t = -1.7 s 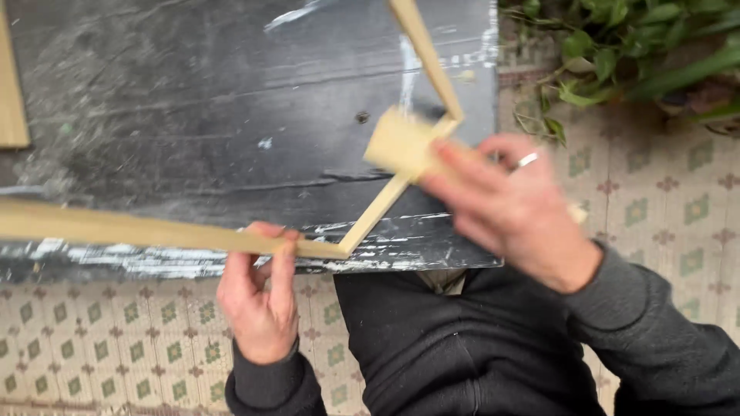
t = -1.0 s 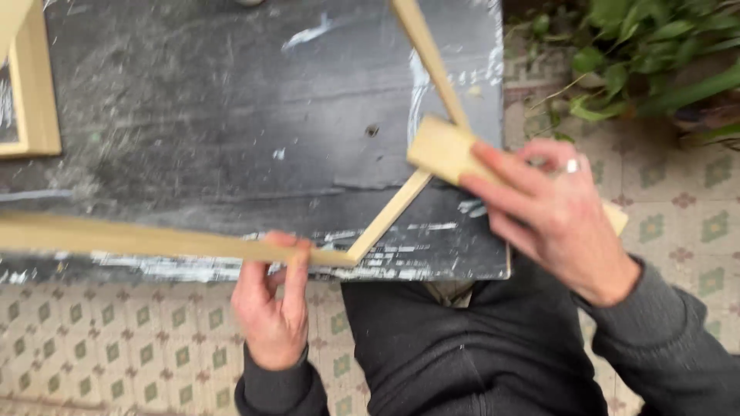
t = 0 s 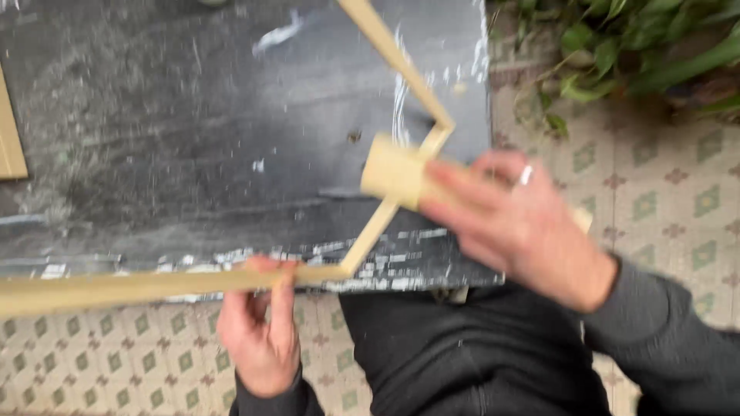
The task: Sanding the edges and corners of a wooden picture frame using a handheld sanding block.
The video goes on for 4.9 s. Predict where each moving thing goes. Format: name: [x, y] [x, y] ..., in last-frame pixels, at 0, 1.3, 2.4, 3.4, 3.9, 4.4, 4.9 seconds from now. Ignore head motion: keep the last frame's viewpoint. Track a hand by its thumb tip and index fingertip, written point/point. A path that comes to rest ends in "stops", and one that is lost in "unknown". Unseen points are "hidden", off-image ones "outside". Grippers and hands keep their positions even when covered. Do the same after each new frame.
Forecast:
light wooden picture frame: [376, 225] [206, 340] [343, 250] [357, 262] [369, 271] [373, 248] [388, 213]
wooden sanding block: [422, 181] [471, 255] [371, 254] [357, 233] [367, 234] [380, 287] [379, 177]
left hand: [287, 278]/[279, 266] outside/[119, 389] [305, 333]/[272, 318] [318, 332]/[284, 321] [315, 332]/[278, 319] [314, 330]/[282, 319] [320, 325]/[291, 306]
right hand: [473, 228]/[439, 190] [499, 308]/[474, 282] [401, 297]/[360, 268] [410, 288]/[373, 270] [423, 317]/[374, 288] [403, 337]/[358, 313] [444, 226]/[416, 204]

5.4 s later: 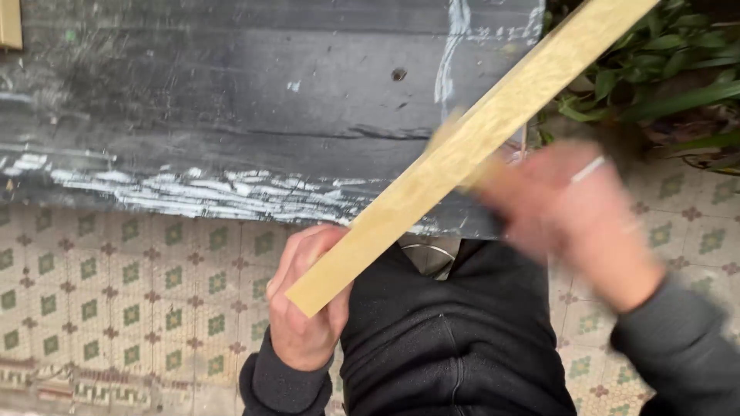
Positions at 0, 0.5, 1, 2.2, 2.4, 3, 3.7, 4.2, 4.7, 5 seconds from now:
light wooden picture frame: [468, 144] [461, 139] [459, 139] [411, 152] [412, 157] [413, 147] [422, 148] [398, 155] [407, 158] [408, 160]
wooden sanding block: [480, 176] [419, 132] [547, 91] [428, 101] [467, 70] [481, 52] [493, 139] [453, 147] [453, 79] [446, 88]
left hand: [347, 254]/[342, 235] [346, 253]/[342, 236] [348, 264]/[341, 244] [378, 197]/[388, 174] [376, 202]/[379, 176] [380, 195]/[391, 170] [378, 194]/[384, 169] [378, 195]/[397, 168] [380, 199]/[389, 177] [376, 202]/[391, 175]
right hand: [501, 227]/[461, 191] [494, 186]/[474, 152] [549, 152]/[521, 118] [493, 189]/[464, 137] [502, 165]/[479, 118] [509, 169]/[485, 114] [496, 206]/[478, 149] [490, 190]/[465, 138] [514, 162]/[487, 113] [512, 177]/[492, 124]

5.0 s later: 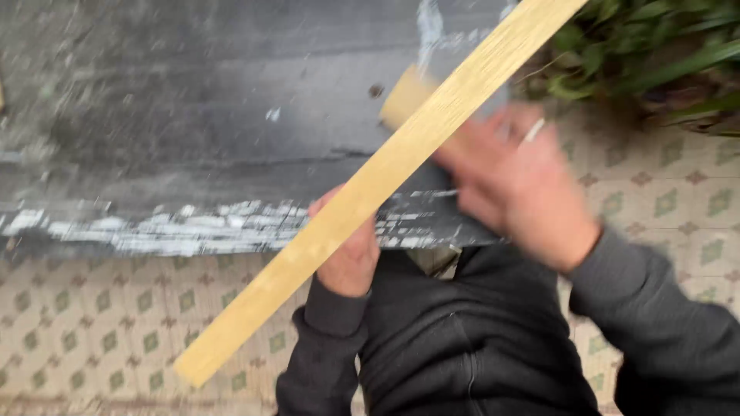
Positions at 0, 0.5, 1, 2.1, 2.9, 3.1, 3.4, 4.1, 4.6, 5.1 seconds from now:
light wooden picture frame: [387, 170] [398, 157] [395, 154] [383, 168] [380, 178] [408, 168] [441, 163] [510, 197] [500, 191] [508, 185]
wooden sanding block: [410, 102] [455, 59] [462, 141] [433, 155] [420, 88] [468, 71] [468, 79] [420, 139] [462, 121] [481, 118]
left hand: [362, 214]/[373, 188] [363, 207]/[363, 185] [363, 203]/[373, 176] [362, 209]/[366, 182] [364, 211]/[368, 192] [365, 216]/[368, 193] [378, 215]/[379, 180] [372, 216]/[378, 187] [372, 212]/[378, 181] [381, 216]/[387, 184]
right hand: [486, 178]/[459, 132] [501, 163]/[476, 114] [480, 204]/[455, 158] [470, 196]/[435, 146] [474, 159]/[447, 124] [502, 180]/[464, 134] [500, 183]/[467, 135] [435, 178]/[418, 141] [539, 232]/[526, 201] [506, 176]/[489, 133]

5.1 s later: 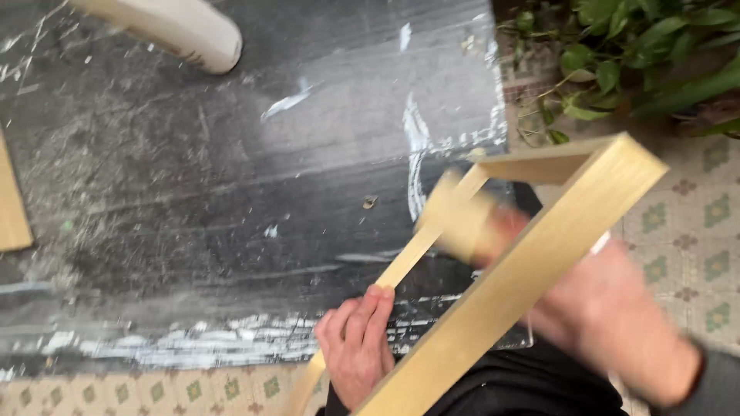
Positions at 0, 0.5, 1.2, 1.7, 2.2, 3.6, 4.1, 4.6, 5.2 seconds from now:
light wooden picture frame: [515, 283] [484, 292] [492, 287] [496, 285] [507, 282] [471, 280] [475, 272] [462, 283] [458, 274]
wooden sanding block: [474, 225] [449, 240] [445, 197] [454, 241] [416, 272] [398, 243] [458, 197] [401, 278] [388, 269]
left hand: [382, 321]/[384, 293] [378, 316]/[380, 293] [379, 317]/[378, 289] [377, 322]/[378, 293] [369, 319]/[373, 291] [374, 320]/[374, 294] [373, 316]/[373, 286] [378, 315]/[368, 290] [361, 308]/[358, 303]
right hand: [509, 287]/[484, 250] [483, 305]/[462, 270] [494, 272]/[455, 222] [454, 299]/[423, 256] [463, 343]/[425, 304] [461, 295]/[435, 259] [481, 290]/[466, 250] [439, 345]/[425, 316] [439, 315]/[414, 280]

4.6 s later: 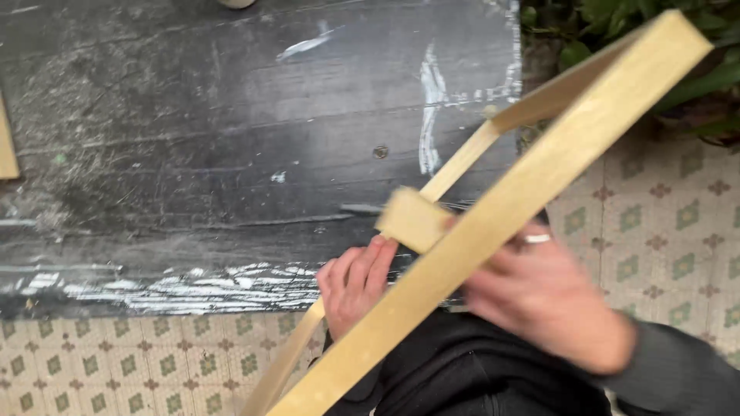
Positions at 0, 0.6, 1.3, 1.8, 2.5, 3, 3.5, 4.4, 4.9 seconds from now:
light wooden picture frame: [480, 237] [477, 227] [464, 238] [458, 245] [478, 275] [455, 275] [374, 218] [381, 216] [391, 213]
wooden sanding block: [424, 225] [416, 213] [420, 221] [445, 152] [445, 228] [496, 161] [504, 169] [501, 162] [525, 179]
left hand: [394, 267]/[388, 239] [378, 259]/[379, 250] [379, 253]/[369, 252] [380, 261]/[372, 251] [380, 282]/[387, 257] [393, 291]/[388, 266] [327, 359]/[280, 337] [320, 325]/[300, 315] [327, 333]/[314, 316]
right hand: [457, 291]/[447, 260] [460, 261]/[444, 220] [477, 280]/[452, 245] [483, 249]/[463, 208] [613, 220]/[612, 163] [517, 243]/[514, 187] [514, 233]/[496, 179] [513, 231]/[494, 174] [535, 256]/[520, 205]

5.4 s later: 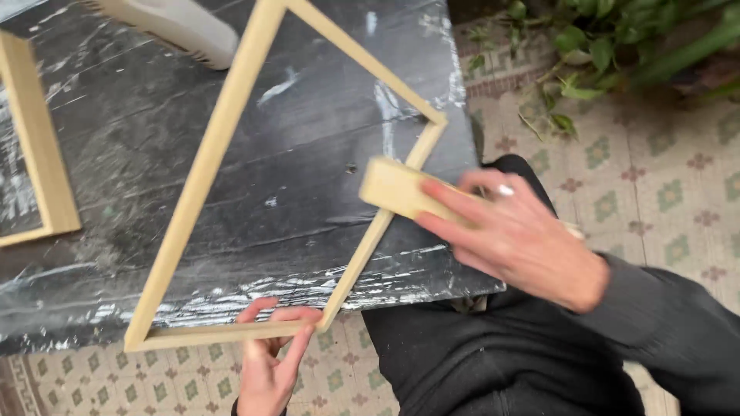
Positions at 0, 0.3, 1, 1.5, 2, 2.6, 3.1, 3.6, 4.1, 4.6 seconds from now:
light wooden picture frame: [372, 237] [375, 237] [387, 220] [386, 233] [387, 236] [394, 210] [368, 235] [360, 248] [352, 271] [338, 274]
wooden sanding block: [419, 196] [413, 201] [442, 182] [400, 196] [438, 228] [392, 268] [396, 193] [362, 308] [379, 228] [360, 315]
left hand: [309, 328]/[290, 303] [311, 323]/[285, 296] [314, 323]/[302, 304] [322, 316]/[307, 293] [327, 311]/[321, 296] [327, 312]/[307, 281] [324, 306]/[291, 273] [323, 318]/[287, 284] [325, 316]/[287, 276] [320, 318]/[272, 286]
right hand: [467, 239]/[432, 199] [462, 241]/[426, 201] [471, 230]/[432, 200] [462, 231]/[422, 207] [471, 271]/[422, 248] [416, 319]/[388, 293] [433, 245]/[400, 220] [392, 352]/[353, 332] [414, 270]/[389, 255] [388, 365]/[352, 344]

